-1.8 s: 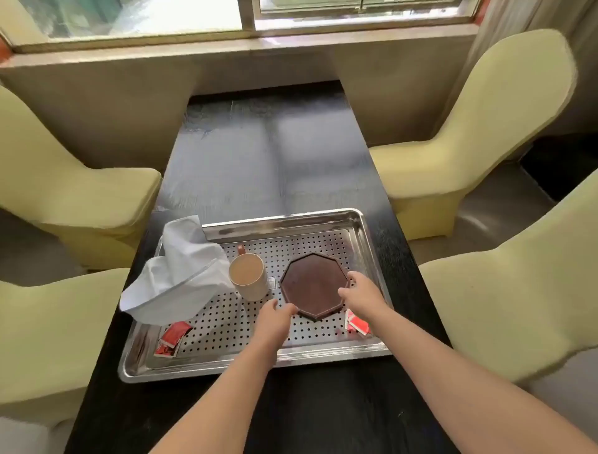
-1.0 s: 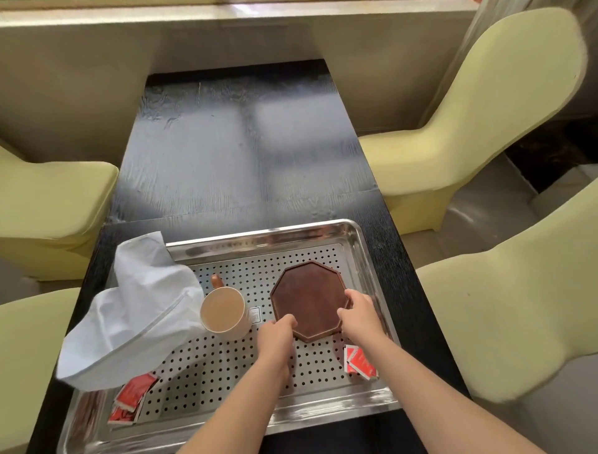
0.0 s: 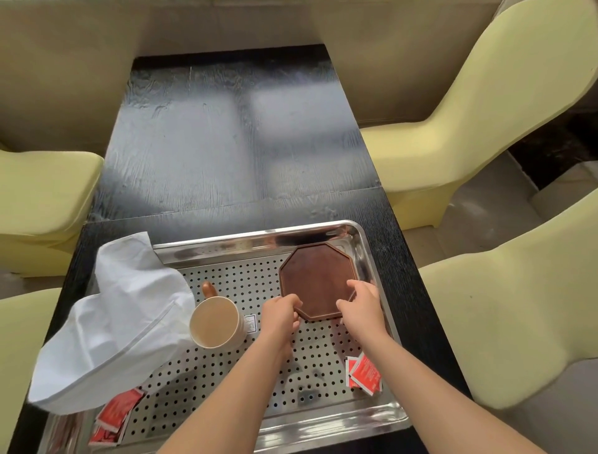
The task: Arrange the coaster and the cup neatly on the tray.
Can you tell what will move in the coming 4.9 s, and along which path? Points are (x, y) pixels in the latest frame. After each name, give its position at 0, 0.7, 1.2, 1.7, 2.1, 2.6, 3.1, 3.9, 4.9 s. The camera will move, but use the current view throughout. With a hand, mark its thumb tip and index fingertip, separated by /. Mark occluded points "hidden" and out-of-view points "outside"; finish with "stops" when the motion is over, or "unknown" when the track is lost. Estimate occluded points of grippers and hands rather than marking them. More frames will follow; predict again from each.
brown octagonal wooden coaster: (318, 280) (307, 289) stops
cream cup with brown handle: (217, 323) (217, 323) (217, 323) (216, 322) (241, 304) (307, 274) (310, 276) (310, 273) (311, 265)
left hand: (300, 306)/(298, 303) (289, 329)/(278, 311) (217, 415)/(208, 385) (200, 431)/(192, 396) (200, 433)/(193, 394) (198, 435)/(193, 396) (197, 436)/(192, 395) (196, 449)/(192, 413) (199, 434)/(193, 395)
right hand: (341, 301)/(348, 279) (340, 305)/(343, 284) (240, 356)/(259, 290) (203, 356)/(225, 286) (224, 333)/(250, 273) (292, 294)/(320, 248) (283, 299)/(325, 244) (334, 286)/(335, 257) (320, 294)/(330, 277)

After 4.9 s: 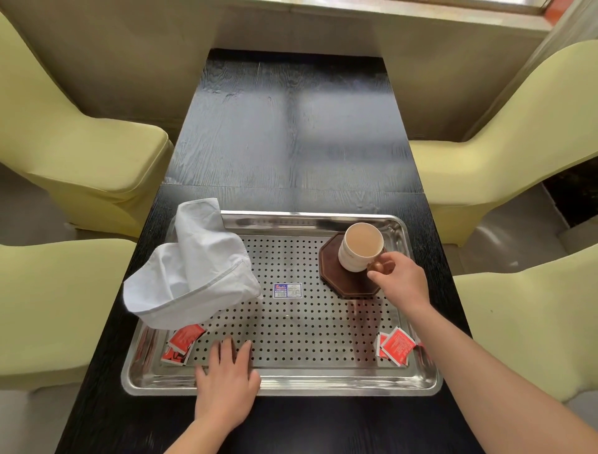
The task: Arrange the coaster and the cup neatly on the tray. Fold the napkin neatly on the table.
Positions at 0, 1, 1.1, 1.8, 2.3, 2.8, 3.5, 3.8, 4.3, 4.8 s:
white cloth napkin: (192, 268) (192, 268) (192, 268) (194, 261) (238, 251) (239, 345) outside outside outside outside
left hand: (251, 367)/(246, 338) (206, 354)/(188, 319) (192, 345)/(168, 310) (180, 306)/(177, 296) (124, 257)/(123, 268) outside outside outside outside outside
right hand: (369, 270)/(378, 258) (305, 312)/(307, 290) (288, 313)/(290, 291) (233, 277)/(237, 284) (322, 234)/(318, 235) (401, 376)/(410, 355) outside outside outside outside

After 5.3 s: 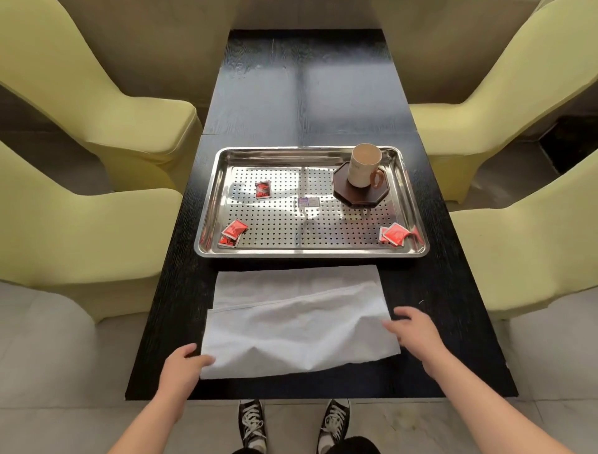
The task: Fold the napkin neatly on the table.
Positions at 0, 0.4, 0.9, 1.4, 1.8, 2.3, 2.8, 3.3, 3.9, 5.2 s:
white cloth napkin: (299, 323) (299, 340) (298, 342) (300, 336) (304, 336) (301, 337) (299, 334) (298, 339) (318, 334) (347, 334)
left hand: (213, 359)/(197, 346) (203, 360)/(208, 361) (216, 314)/(218, 323) (226, 287)/(215, 282) (230, 347)/(199, 336) (222, 352)/(217, 357) (213, 359)/(213, 359) (207, 372)/(208, 369) (250, 340)/(255, 331) (395, 368)/(405, 359)
right hand: (383, 324)/(394, 310) (397, 351)/(400, 359) (376, 315)/(382, 325) (383, 317)/(387, 324) (399, 362)/(408, 361) (386, 371)/(398, 376) (396, 367)/(396, 370) (397, 367)/(398, 368) (305, 364)/(305, 348) (383, 308)/(382, 312)

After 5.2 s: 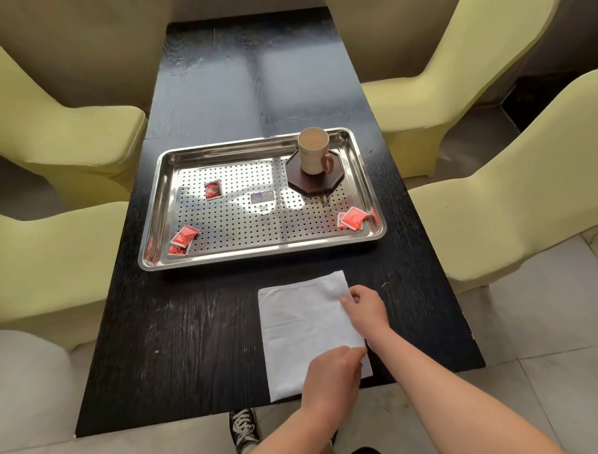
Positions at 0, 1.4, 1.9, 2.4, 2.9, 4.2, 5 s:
white cloth napkin: (308, 330) (311, 332) (308, 331) (310, 342) (309, 351) (308, 344) (306, 341)
left hand: (353, 360)/(365, 349) (276, 384)/(279, 371) (269, 386)/(278, 370) (252, 400)/(272, 385) (254, 405)/(270, 402) (263, 361)/(257, 371) (257, 351)/(255, 361)
right hand: (343, 297)/(342, 302) (366, 355)/(370, 363) (361, 366)/(364, 371) (372, 375)/(363, 369) (369, 382)/(361, 379) (351, 316)/(353, 329) (343, 307)/(349, 315)

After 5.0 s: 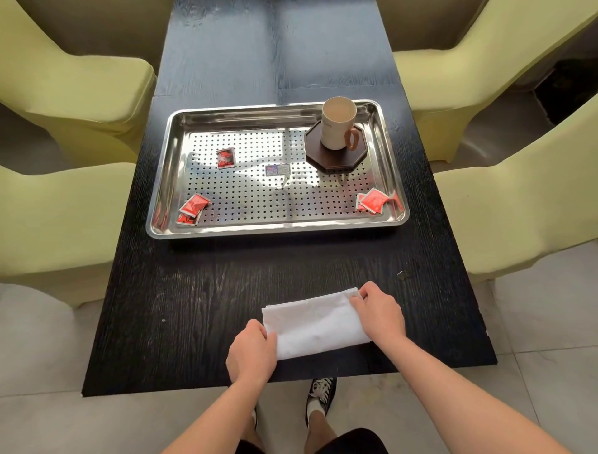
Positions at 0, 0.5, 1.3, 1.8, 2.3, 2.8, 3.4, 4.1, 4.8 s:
white cloth napkin: (315, 324) (315, 323) (313, 322) (310, 326) (306, 318) (307, 318) (327, 304) (340, 315) (343, 315)
left hand: (266, 330)/(263, 340) (303, 351)/(299, 319) (287, 351)/(271, 323) (278, 340)/(277, 352) (269, 329)/(263, 326) (274, 333)/(277, 316) (318, 324)/(322, 302) (338, 341)/(336, 320) (340, 348)/(345, 320)
right hand: (356, 293)/(362, 302) (342, 315)/(336, 308) (364, 328)/(355, 321) (353, 303)/(347, 294) (353, 303)/(348, 295) (331, 309)/(326, 297) (329, 306)/(318, 300) (351, 304)/(352, 294) (362, 330)/(366, 323)

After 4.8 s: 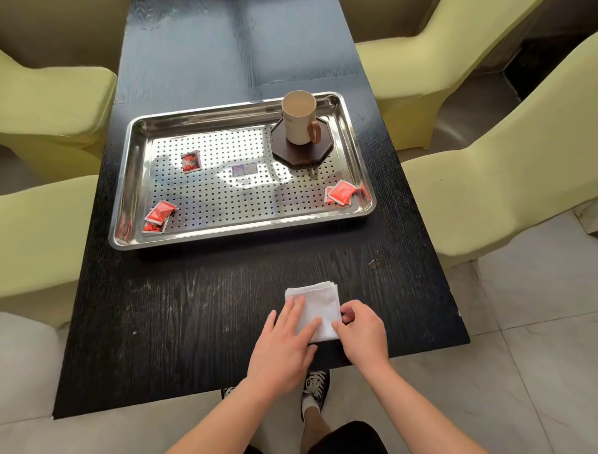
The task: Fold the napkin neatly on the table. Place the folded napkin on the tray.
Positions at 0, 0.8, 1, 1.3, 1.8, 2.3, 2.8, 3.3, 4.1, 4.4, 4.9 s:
white cloth napkin: (315, 309) (310, 317) (303, 314) (303, 315) (270, 285) (236, 254) (175, 211) (165, 163) (159, 137) stops
left hand: (313, 342)/(317, 314) (302, 329)/(301, 321) (297, 331)/(301, 314) (295, 328)/(295, 307) (261, 299)/(254, 283) (210, 275)/(210, 264) (147, 227)/(142, 214) (138, 174)/(137, 166) (149, 147)/(150, 138) (164, 188)/(162, 173) (172, 215)/(165, 196)
right hand: (335, 322)/(338, 315) (336, 320)/(342, 307) (322, 312)/(326, 311) (322, 289)/(318, 290) (289, 287)/(292, 280) (253, 263)/(258, 251) (190, 219)/(198, 211) (177, 169)/(185, 164) (186, 145)/(187, 140) (202, 155)/(199, 152) (314, 189)/(317, 176)

